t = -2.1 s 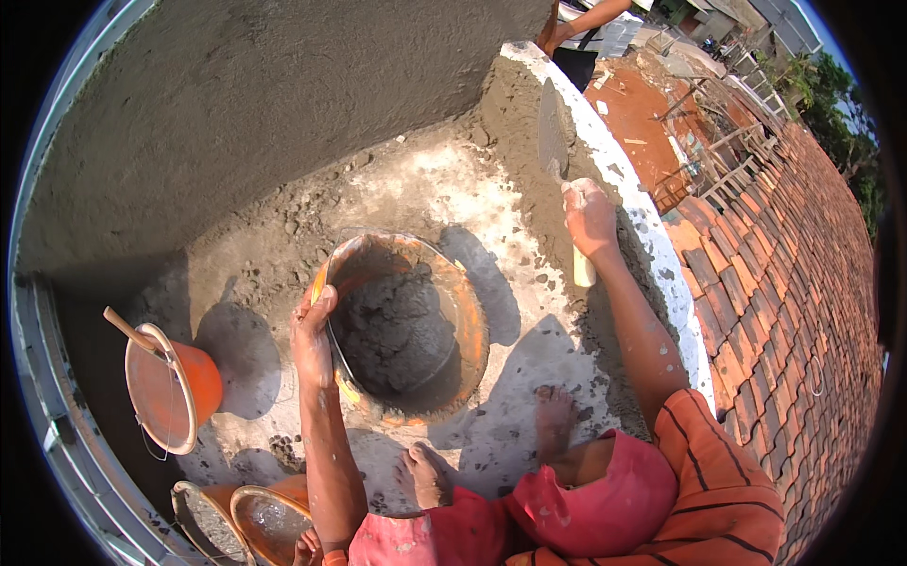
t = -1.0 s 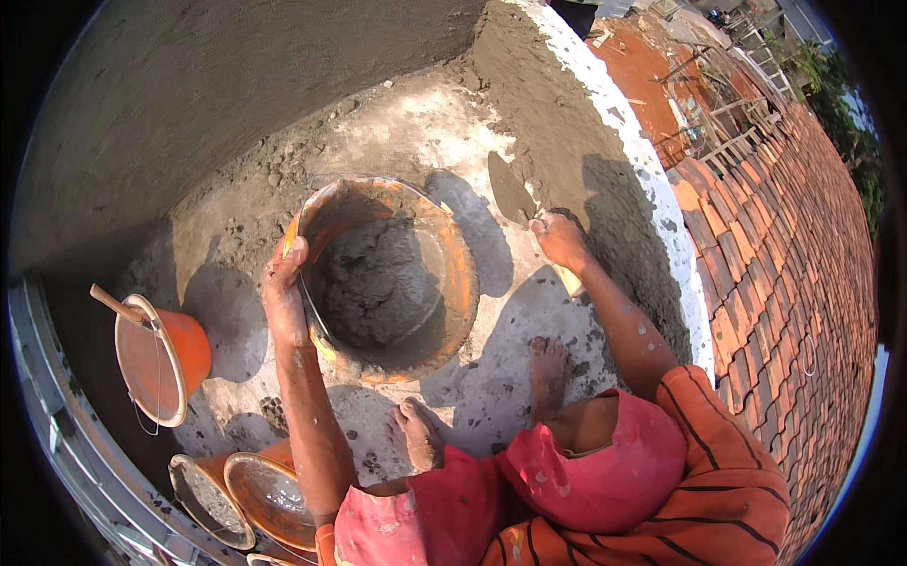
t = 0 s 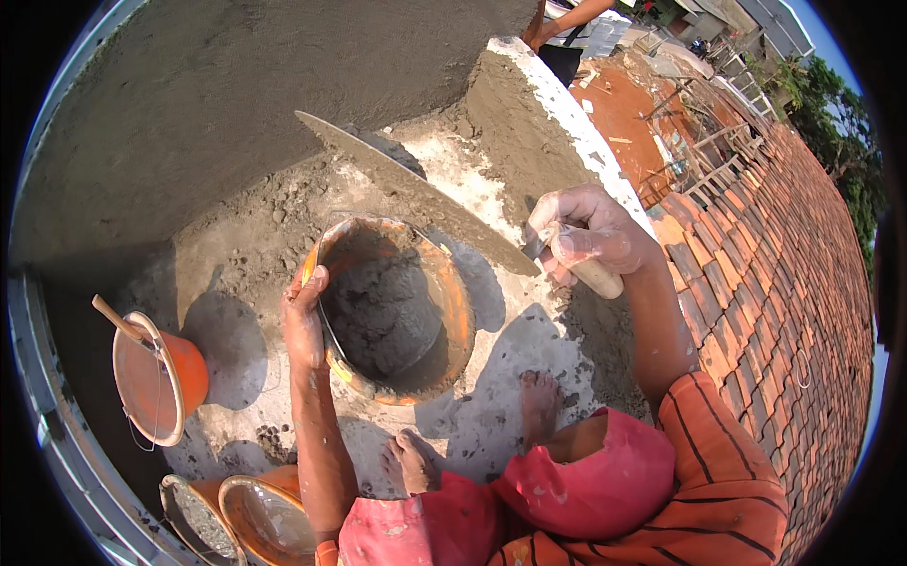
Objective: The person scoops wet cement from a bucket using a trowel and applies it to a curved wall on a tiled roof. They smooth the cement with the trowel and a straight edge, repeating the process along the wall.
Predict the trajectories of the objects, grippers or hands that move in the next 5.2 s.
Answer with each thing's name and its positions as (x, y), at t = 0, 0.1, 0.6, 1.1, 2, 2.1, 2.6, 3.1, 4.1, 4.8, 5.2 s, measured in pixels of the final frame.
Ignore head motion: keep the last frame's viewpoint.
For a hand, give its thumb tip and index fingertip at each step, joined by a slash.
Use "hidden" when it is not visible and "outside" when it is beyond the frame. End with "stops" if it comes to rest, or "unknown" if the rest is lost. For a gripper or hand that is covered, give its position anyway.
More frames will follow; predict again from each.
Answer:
pointed steel trowel with wooden handle: (489, 243) (525, 173) (508, 279) (470, 321) (468, 205) (452, 187) (531, 121) (501, 117) (502, 145) (500, 195) (511, 170)
left hand: (322, 267)/(330, 245) (323, 266)/(333, 245) (354, 258)/(362, 236) (341, 262)/(350, 241) (318, 270)/(326, 248) (317, 270)/(325, 249) (310, 273)/(318, 259) (322, 266)/(328, 252) (322, 265)/(330, 250) (304, 279)/(314, 261) (308, 276)/(315, 257)
right hand: (553, 237)/(536, 236) (571, 194)/(562, 209) (537, 295)/(549, 277) (504, 325)/(509, 321) (506, 229)/(516, 212) (502, 200)/(505, 185) (531, 117)/(536, 133) (501, 117)/(515, 128) (530, 173)/(544, 166) (510, 210)/(519, 211) (524, 198)/(539, 190)

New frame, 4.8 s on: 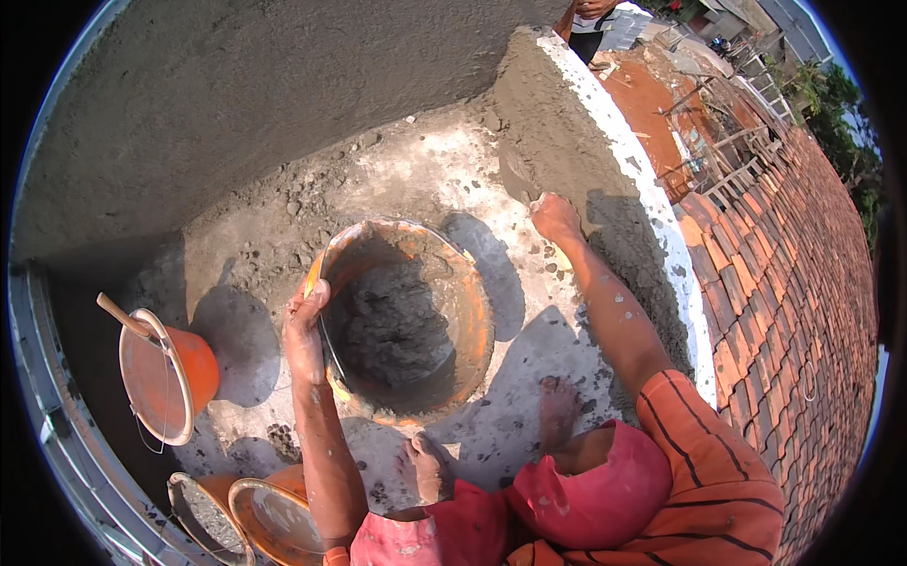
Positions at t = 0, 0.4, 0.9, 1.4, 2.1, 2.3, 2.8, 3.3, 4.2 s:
pointed steel trowel with wooden handle: (526, 192) (542, 169) (557, 204) (428, 322) (399, 361) (395, 357) (405, 348) stops
cement-crusted orange mortar bucket: (401, 321) (404, 321) (410, 318) (353, 344) stops
left hand: (320, 284)/(330, 262) (324, 281)/(331, 258) (322, 282)/(331, 259) (275, 295)/(269, 265) outside outside/(329, 564) outside (384, 531)/(386, 524) outside
right hand: (536, 208)/(545, 209) (554, 199)/(569, 191) (554, 222)/(557, 233) (460, 333)/(449, 298) (379, 402)/(377, 378) (394, 392)/(393, 372) unknown

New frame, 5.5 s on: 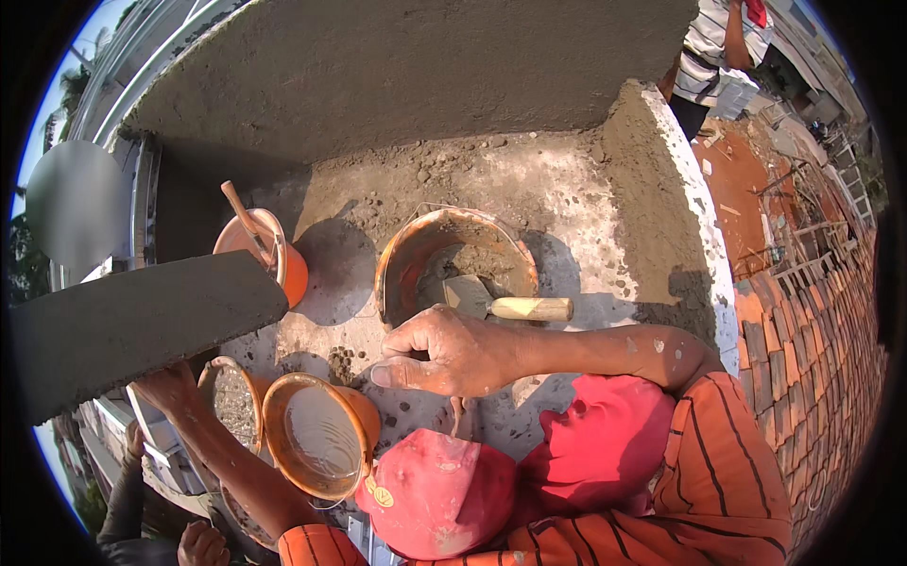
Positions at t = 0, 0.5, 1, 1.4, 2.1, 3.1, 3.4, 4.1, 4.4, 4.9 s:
long wooden plastering float: (149, 328) (234, 210) outside (709, 199) (668, 422) (652, 358) (655, 391) (673, 394) (652, 306) (654, 370)
left hand: (138, 323)/(131, 317) (244, 207)/(229, 197) outside (723, 79)/(721, 97) (668, 420)/(660, 409) (653, 338)/(650, 339) (655, 382)/(652, 377) (669, 390)/(658, 374) (655, 272)/(648, 277) (653, 356)/(643, 348)
right hand: (379, 378)/(421, 374) (467, 378)/(502, 385) (643, 425)/(645, 438) (751, 341)/(747, 340) (728, 287)/(724, 278) (731, 288)/(727, 286) (732, 289)/(728, 287) (729, 290)/(723, 289) (731, 292)/(725, 292) (732, 295)/(726, 296)

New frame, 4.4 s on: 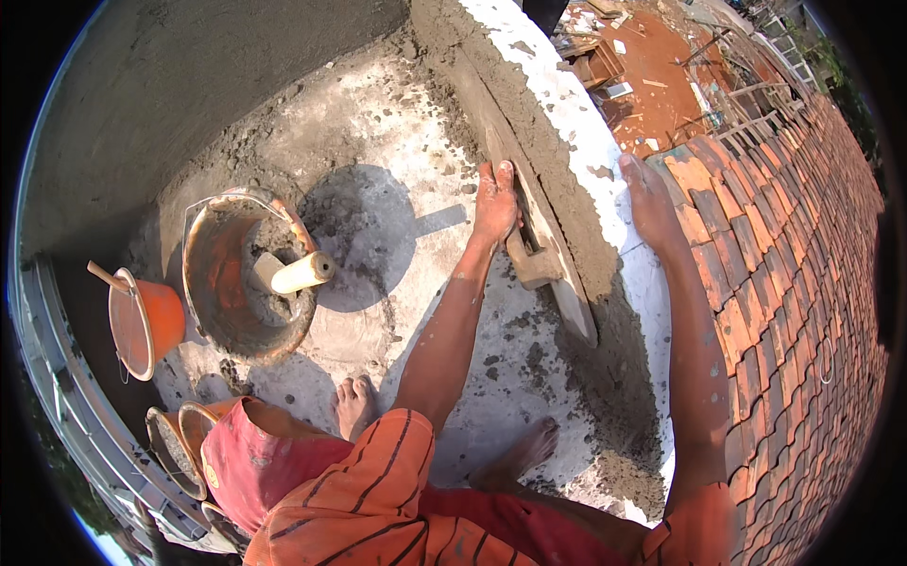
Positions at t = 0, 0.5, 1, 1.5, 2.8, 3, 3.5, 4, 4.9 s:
long wooden plastering float: (522, 205) (557, 284) (535, 233) (513, 191) (564, 254) (503, 155) (528, 173) (515, 184) (476, 72)
left hand: (508, 162)/(509, 170) (547, 268)/(538, 259) (522, 213)/(524, 212) (494, 156)/(501, 163) (551, 242)/(530, 221) (488, 111)/(487, 109) (506, 132)/(497, 124) (494, 140)/(491, 135) (449, 22)/(458, 28)

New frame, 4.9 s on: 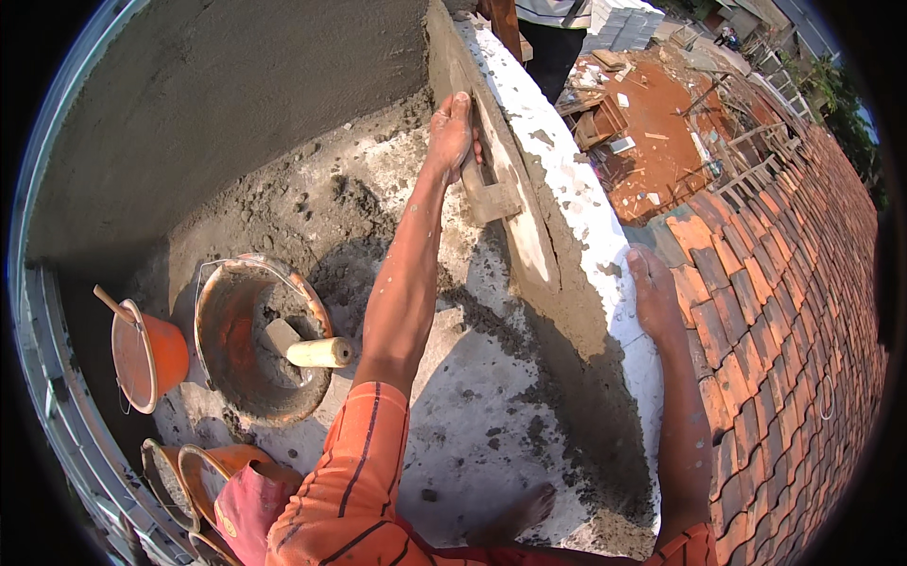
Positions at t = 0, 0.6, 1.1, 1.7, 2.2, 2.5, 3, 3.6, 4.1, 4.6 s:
long wooden plastering float: (489, 149) (482, 198) (490, 210) (415, 204) (487, 207) (467, 189) (481, 202) (499, 153) (567, 383) (482, 242)
left hand: (464, 95)/(472, 99) (457, 156)/(467, 163) (466, 166)/(475, 174) (379, 174)/(397, 183) (460, 161)/(469, 168) (438, 148)/(449, 162) (454, 155)/(464, 166) (468, 90)/(473, 93) (555, 363)/(539, 347) (477, 197)/(486, 210)

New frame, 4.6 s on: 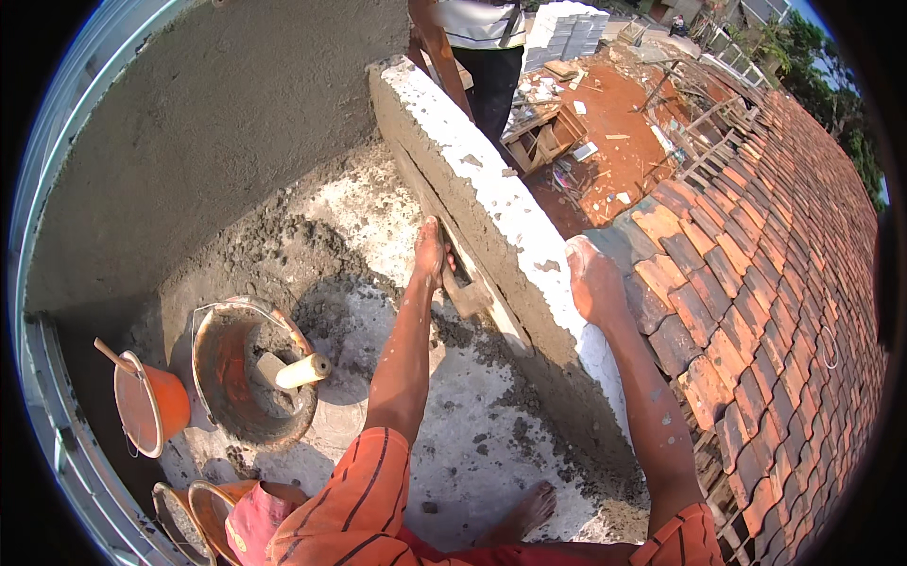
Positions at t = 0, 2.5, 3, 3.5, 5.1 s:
long wooden plastering float: (456, 258) (598, 448) (495, 306) (556, 409) hidden
left hand: (446, 216)/(457, 227) (606, 439)/(596, 429) (484, 270)/(486, 287) (554, 399)/(554, 403) (728, 448)/(729, 429)

